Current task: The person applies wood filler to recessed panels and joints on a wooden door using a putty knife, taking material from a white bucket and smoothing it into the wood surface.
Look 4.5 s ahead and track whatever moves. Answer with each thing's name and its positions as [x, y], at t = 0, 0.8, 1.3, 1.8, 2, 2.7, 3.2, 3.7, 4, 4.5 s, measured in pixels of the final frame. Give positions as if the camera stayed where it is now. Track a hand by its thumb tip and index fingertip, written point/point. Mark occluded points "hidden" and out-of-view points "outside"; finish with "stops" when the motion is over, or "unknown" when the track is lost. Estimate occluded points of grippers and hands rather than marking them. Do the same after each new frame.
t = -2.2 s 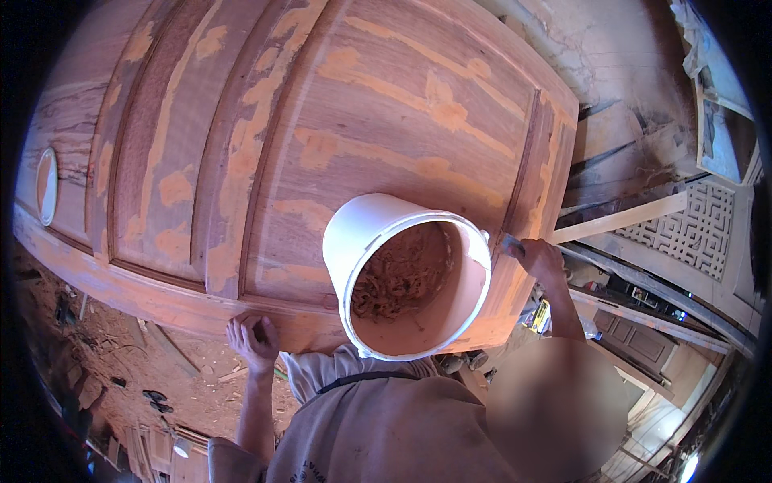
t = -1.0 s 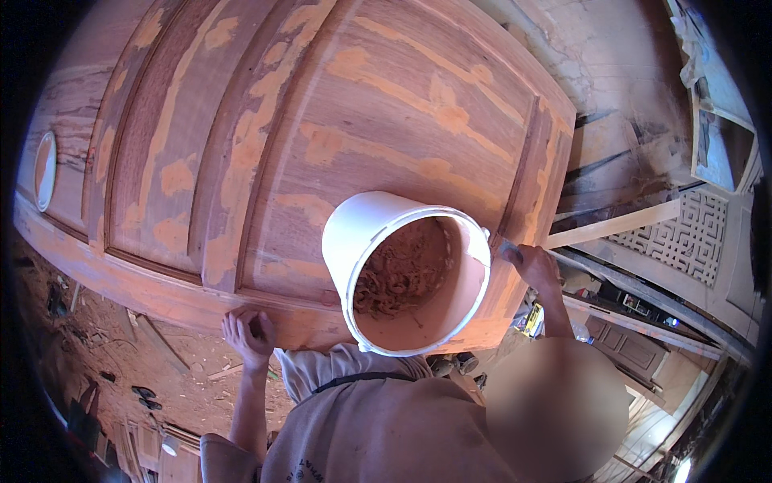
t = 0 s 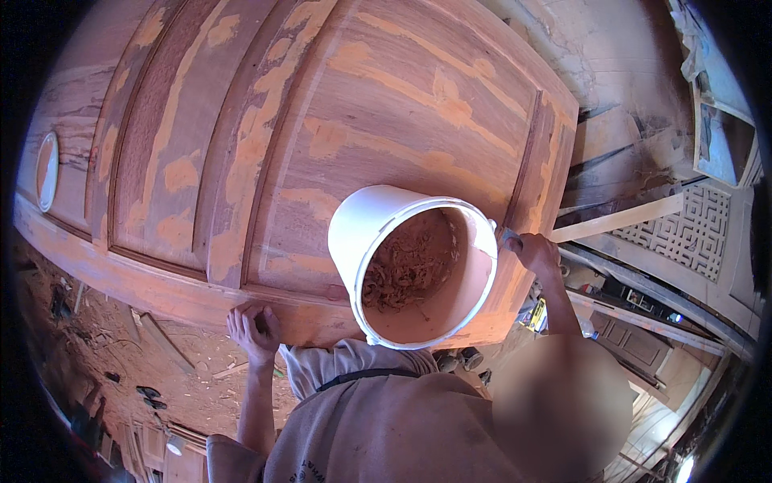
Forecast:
putty knife: [511, 242] [517, 249] [514, 247] [534, 256] [528, 248] [522, 236] [520, 234] [511, 240] [506, 270] [470, 291]
right hand: [510, 242]/[522, 245] [518, 258]/[520, 237] [514, 252]/[511, 231] [530, 260]/[527, 243] [527, 253]/[532, 240] [523, 232]/[522, 223] [521, 230]/[517, 222] [516, 238]/[516, 232] [509, 267]/[510, 256] [465, 286]/[484, 271]

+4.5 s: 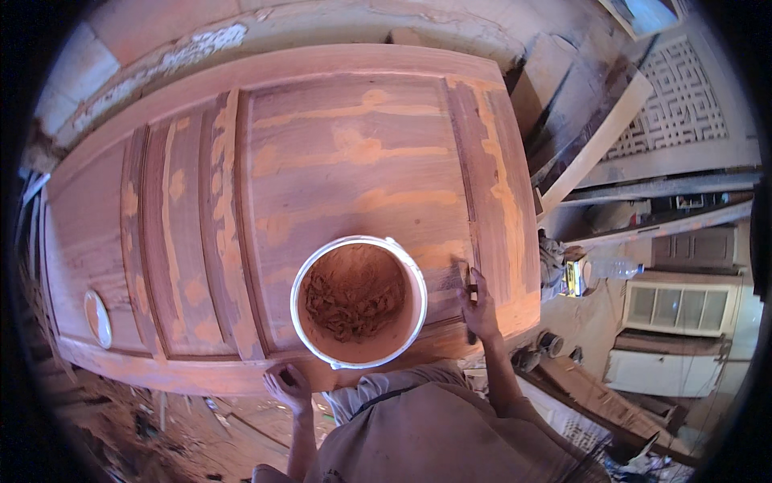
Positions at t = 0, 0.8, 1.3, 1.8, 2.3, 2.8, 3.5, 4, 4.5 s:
putty knife: [469, 293] [459, 266] [458, 255] [471, 261] [491, 235] [455, 275] [434, 237] [428, 236] [427, 236]
right hand: [463, 291]/[475, 269] [457, 272]/[474, 253] [456, 262]/[471, 242] [469, 269]/[482, 245] [498, 242]/[490, 227] [467, 261]/[464, 257] [438, 230]/[425, 221] stops

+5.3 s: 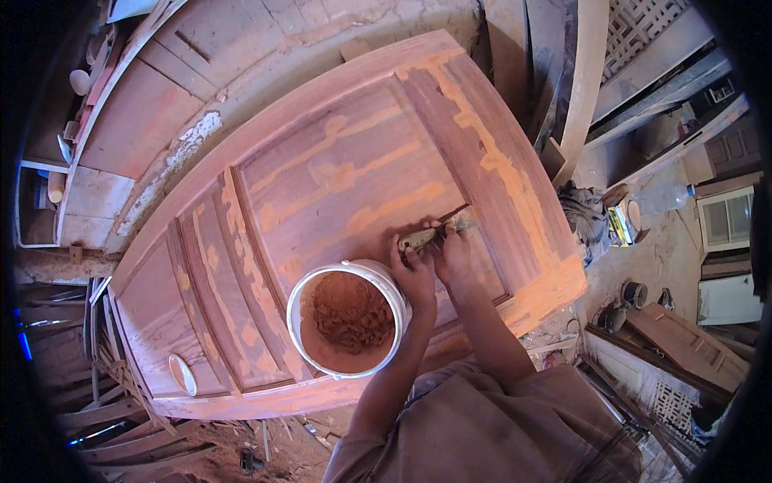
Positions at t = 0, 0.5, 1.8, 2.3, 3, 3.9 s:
putty knife: [434, 234] [441, 243] [507, 261] [498, 207] [491, 206] [497, 252]
left hand: [410, 250]/[399, 236] [425, 268]/[401, 253] [421, 365]/[419, 347] [413, 370]/[414, 357] [415, 393]/[413, 368] [431, 367]/[436, 355]
right hand: [448, 224]/[439, 221] [454, 232]/[444, 231] [506, 281]/[501, 255] [507, 210]/[495, 197] [502, 205]/[489, 193] [509, 260]/[498, 243]

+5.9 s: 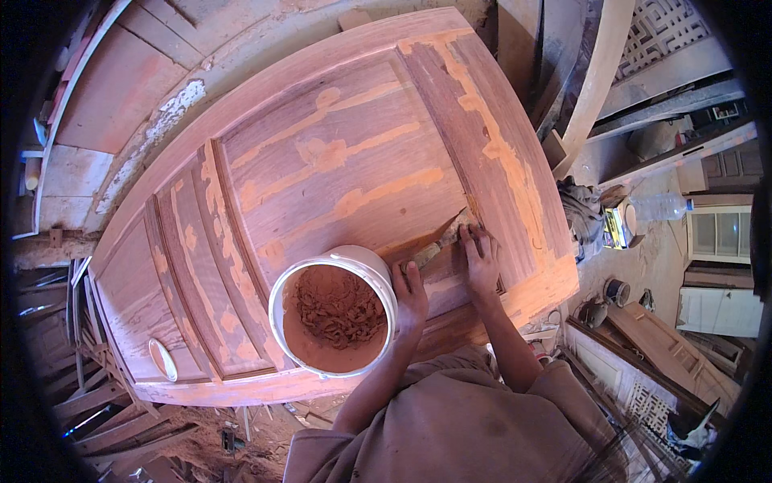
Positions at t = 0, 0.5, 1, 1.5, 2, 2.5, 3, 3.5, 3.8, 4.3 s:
putty knife: [437, 246] [437, 237] [436, 230] [434, 223] [434, 225] [447, 243] [496, 272] [524, 207] [504, 202] [500, 206]
left hand: [408, 266]/[400, 263] [406, 250]/[400, 248] [403, 241]/[399, 239] [400, 233]/[399, 231] [399, 236]/[396, 233] [413, 270]/[404, 265] [495, 316]/[479, 293] [486, 323]/[479, 293] [453, 327]/[448, 309] [453, 327]/[448, 310]
right hand: [467, 249]/[464, 226] [466, 245]/[464, 222] [463, 241]/[464, 218] [462, 230]/[463, 211] [462, 232]/[463, 214] [472, 255]/[478, 240] [492, 278]/[502, 238] [499, 208]/[498, 198] [490, 203]/[487, 195] [488, 207]/[485, 198]

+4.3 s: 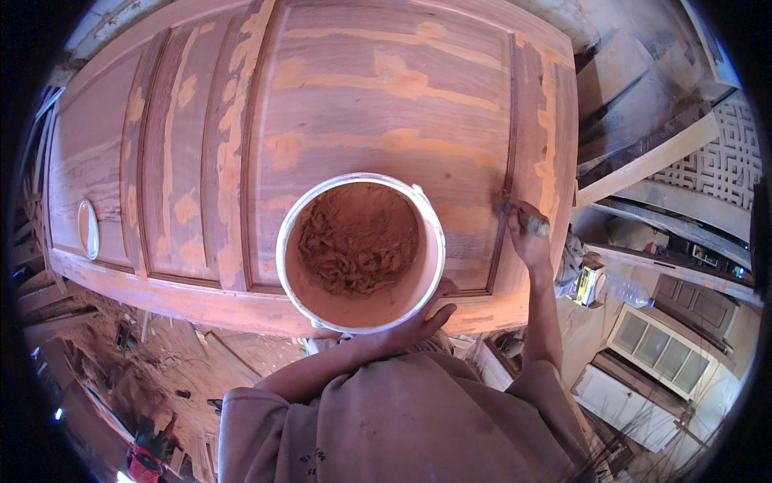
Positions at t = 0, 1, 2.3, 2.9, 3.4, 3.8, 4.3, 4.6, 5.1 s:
putty knife: [523, 217] [526, 255] [536, 217] [557, 239] [545, 215] [544, 212] [559, 191] [553, 216] [535, 240]
left hand: [452, 310]/[454, 292] [489, 294]/[485, 267] [468, 287]/[465, 264] [469, 289]/[466, 266] [465, 287]/[462, 265] [466, 287]/[464, 264] [464, 286]/[462, 264] [465, 286]/[461, 265] [478, 284]/[473, 267]
right hand: [513, 212]/[513, 203] [518, 247]/[521, 231] [522, 210]/[517, 202] [545, 224]/[542, 213] [535, 207]/[527, 201] [532, 203]/[525, 199] [546, 183]/[539, 178] [546, 207]/[538, 201] [523, 230]/[523, 221]

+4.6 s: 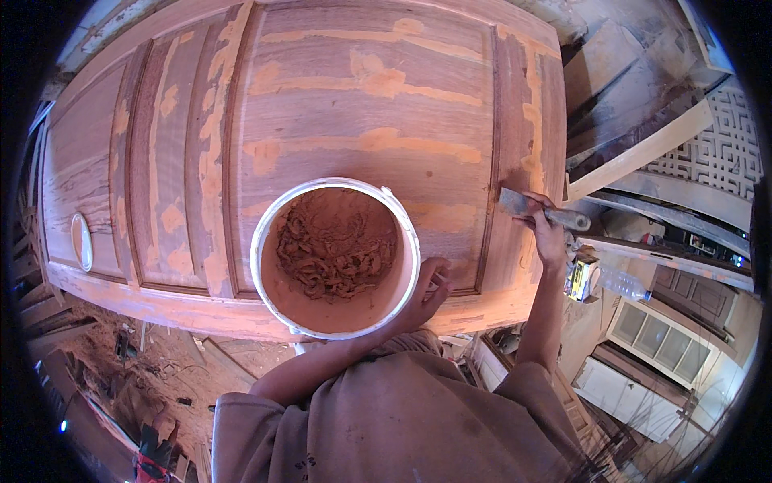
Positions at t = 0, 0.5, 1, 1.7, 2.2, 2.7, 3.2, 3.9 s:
putty knife: [542, 211] [523, 237] [524, 224] [518, 224] [525, 241] [521, 223] [516, 244] [438, 237]
left hand: [450, 287]/[446, 265] [464, 285]/[458, 267] [447, 276]/[442, 259] [448, 275]/[444, 259] [450, 280]/[446, 261] [448, 278]/[443, 260] [444, 278]/[438, 260] [433, 252]/[424, 240]
right hand: [534, 202]/[526, 197] [511, 227]/[511, 217] [508, 213]/[506, 207] [503, 218]/[503, 213] [508, 228]/[509, 220] [504, 214]/[502, 209] [500, 237]/[500, 233] [450, 238]/[462, 220]

